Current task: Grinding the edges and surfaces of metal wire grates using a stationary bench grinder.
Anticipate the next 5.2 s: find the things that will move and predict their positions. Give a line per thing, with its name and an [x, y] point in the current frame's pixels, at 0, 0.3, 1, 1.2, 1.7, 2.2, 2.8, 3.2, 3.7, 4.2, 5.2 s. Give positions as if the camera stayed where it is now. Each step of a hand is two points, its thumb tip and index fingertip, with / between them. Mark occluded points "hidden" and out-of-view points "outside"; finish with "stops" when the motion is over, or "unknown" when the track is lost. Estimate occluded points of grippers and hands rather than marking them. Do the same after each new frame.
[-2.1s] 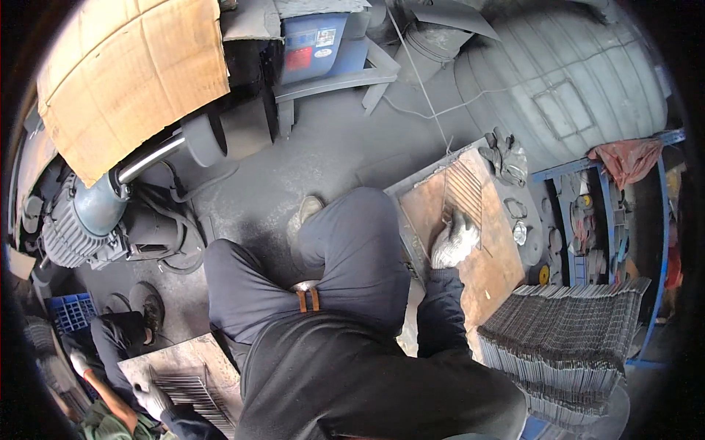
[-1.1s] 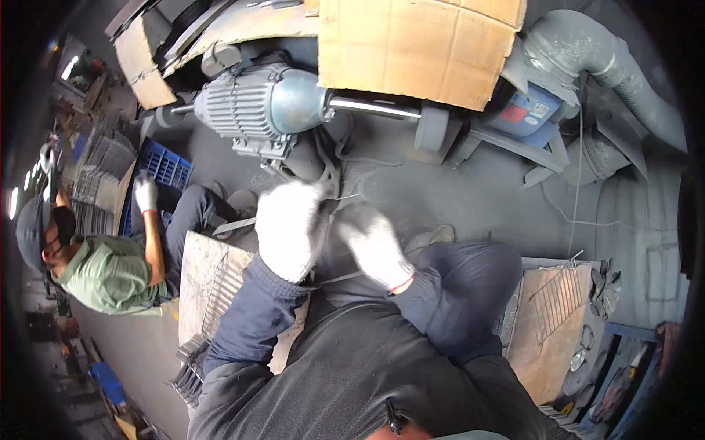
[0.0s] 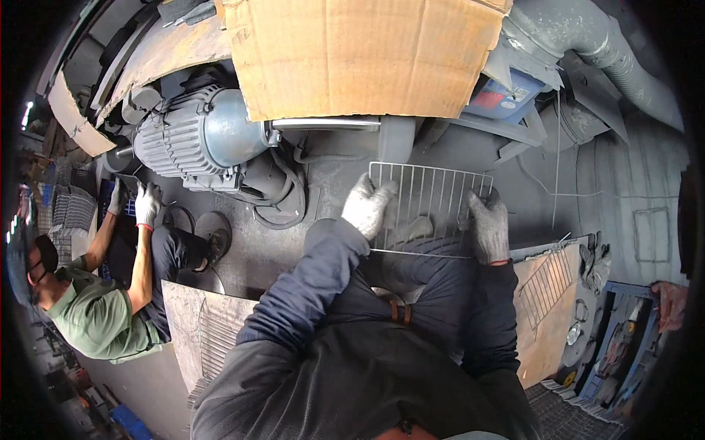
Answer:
metal wire grate: [427, 211] [370, 208] [407, 209] [393, 208] [438, 215] [302, 240] [406, 220] [425, 208] [418, 211] [400, 203] [369, 211]
left hand: [391, 184]/[384, 179] [331, 184]/[328, 187] [372, 181]/[365, 182] [358, 190]/[357, 182] [402, 188]/[404, 185] [270, 220]/[263, 207] [360, 215]/[353, 207] [400, 188]/[389, 184] [390, 184]/[382, 183] [367, 174]/[363, 176] [333, 190]/[328, 189]
right hand: [472, 191]/[468, 188] [416, 192]/[417, 191] [451, 193]/[448, 187] [448, 200]/[446, 191] [491, 202]/[485, 188] [443, 180]/[411, 162] [468, 242]/[473, 227] [469, 198]/[465, 192] [460, 203]/[457, 194] [449, 196]/[446, 202] [409, 194]/[410, 194]

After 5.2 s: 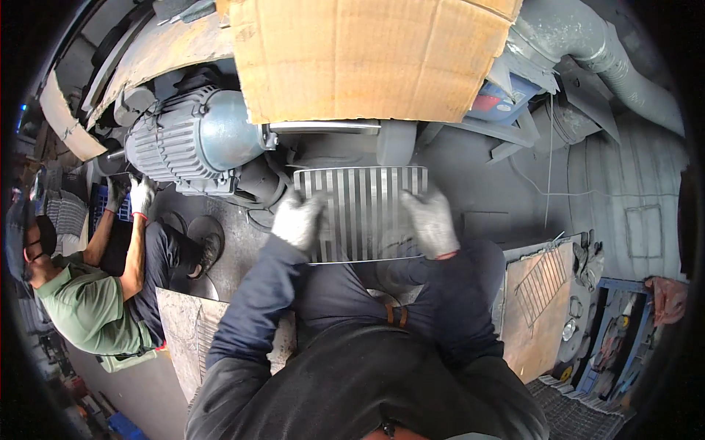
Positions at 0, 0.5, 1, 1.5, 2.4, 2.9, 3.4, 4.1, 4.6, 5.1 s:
metal wire grate: [362, 213] [401, 211] [425, 213] [377, 204] [351, 207] [425, 198] [369, 187] [345, 190] [394, 207] [383, 209]
left hand: [325, 193]/[321, 193] [368, 192]/[359, 188] [389, 186]/[386, 185] [341, 180]/[344, 181] [295, 192]/[305, 184] [385, 182]/[390, 181] [320, 171]/[330, 176] [290, 184]/[306, 178] [342, 202]/[357, 197] [336, 206]/[337, 189]
right hand: [402, 195]/[403, 196] [446, 195]/[446, 187] [476, 205]/[468, 189] [433, 200]/[427, 192] [400, 182]/[391, 180] [478, 193]/[471, 181] [420, 205]/[419, 180] [402, 198]/[400, 178] [459, 194]/[449, 189] [441, 206]/[435, 195]

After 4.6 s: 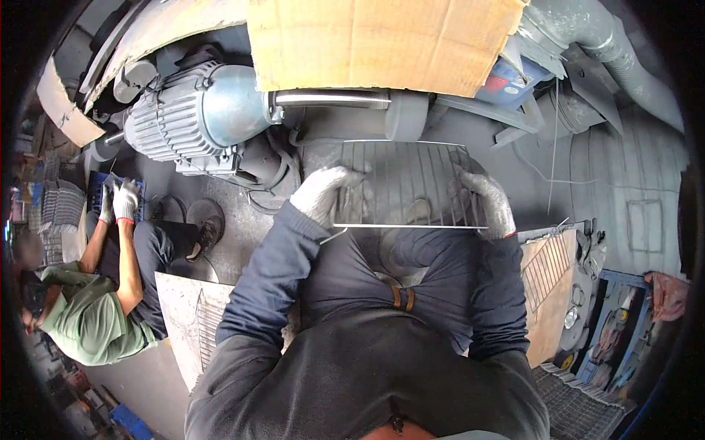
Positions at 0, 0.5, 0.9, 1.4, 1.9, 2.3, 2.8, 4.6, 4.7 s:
metal wire grate: [405, 184] [394, 186] [497, 215] [549, 270] [544, 268] [540, 274] stops
left hand: [353, 177]/[368, 173] [346, 181]/[347, 165] [346, 208]/[338, 187] [324, 247]/[321, 238] [338, 250]/[337, 242] [331, 251]/[331, 243] [320, 251]/[320, 243] [306, 271]/[305, 265] [308, 270]/[307, 264]
right hand: [470, 173]/[460, 168] [452, 184]/[445, 174] [552, 255]/[552, 241] [552, 296]/[560, 282] [517, 284]/[535, 275] [508, 293]/[528, 282] [507, 293]/[525, 282] [513, 289]/[524, 278] [513, 289]/[523, 278]

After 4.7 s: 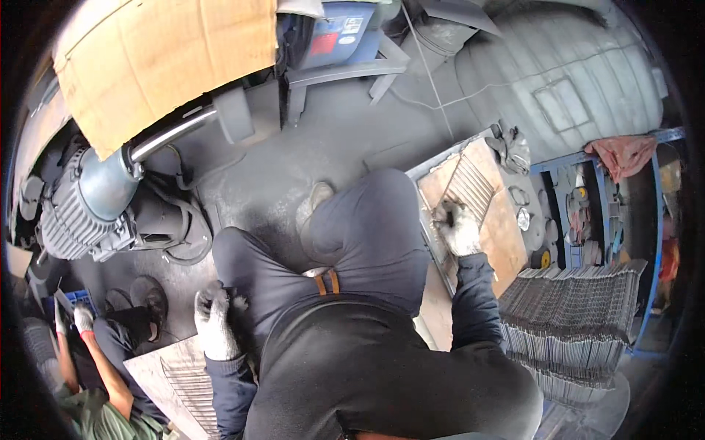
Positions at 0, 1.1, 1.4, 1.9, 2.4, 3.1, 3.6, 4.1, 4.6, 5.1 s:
metal wire grate: [196, 394] [196, 394] [196, 394] [196, 394] [196, 394] [188, 397] [195, 396] [181, 414] [192, 300] [189, 225]
left hand: [219, 293]/[218, 287] [218, 288]/[215, 279] [220, 288]/[219, 280] [165, 345]/[157, 339] [171, 387]/[171, 386] [158, 374]/[157, 374] [154, 363]/[153, 363] [146, 362]/[144, 361] [230, 302]/[206, 286] [236, 314]/[214, 307]
right hand: [443, 219]/[449, 204] [441, 217]/[447, 200] [446, 216]/[448, 198] [456, 212]/[458, 191] [411, 165]/[420, 143] [289, 239]/[283, 220] [296, 236]/[286, 223] [289, 248]/[280, 235] [255, 278]/[241, 260] [237, 238]/[230, 223]

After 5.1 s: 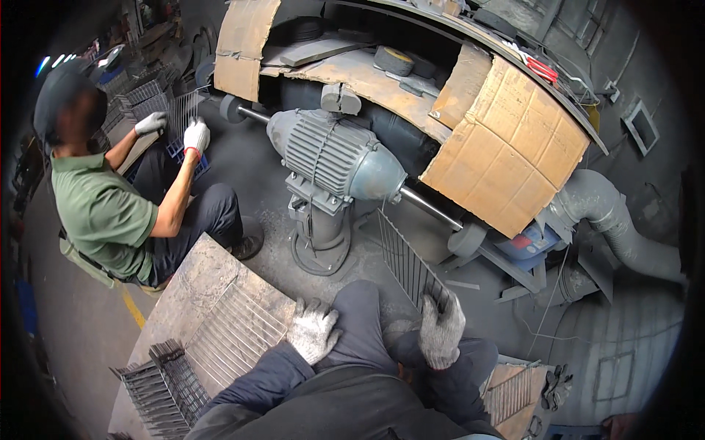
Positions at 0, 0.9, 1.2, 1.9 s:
metal wire grate: [414, 267] [336, 290] [304, 305] [297, 311]
left hand: [338, 331]/[334, 312] [343, 335]/[336, 321] [340, 333]/[339, 316] [336, 328]/[348, 322]
right hand: [429, 300]/[434, 290] [355, 303]/[348, 290] [336, 319]/[323, 309] [322, 334]/[320, 315]

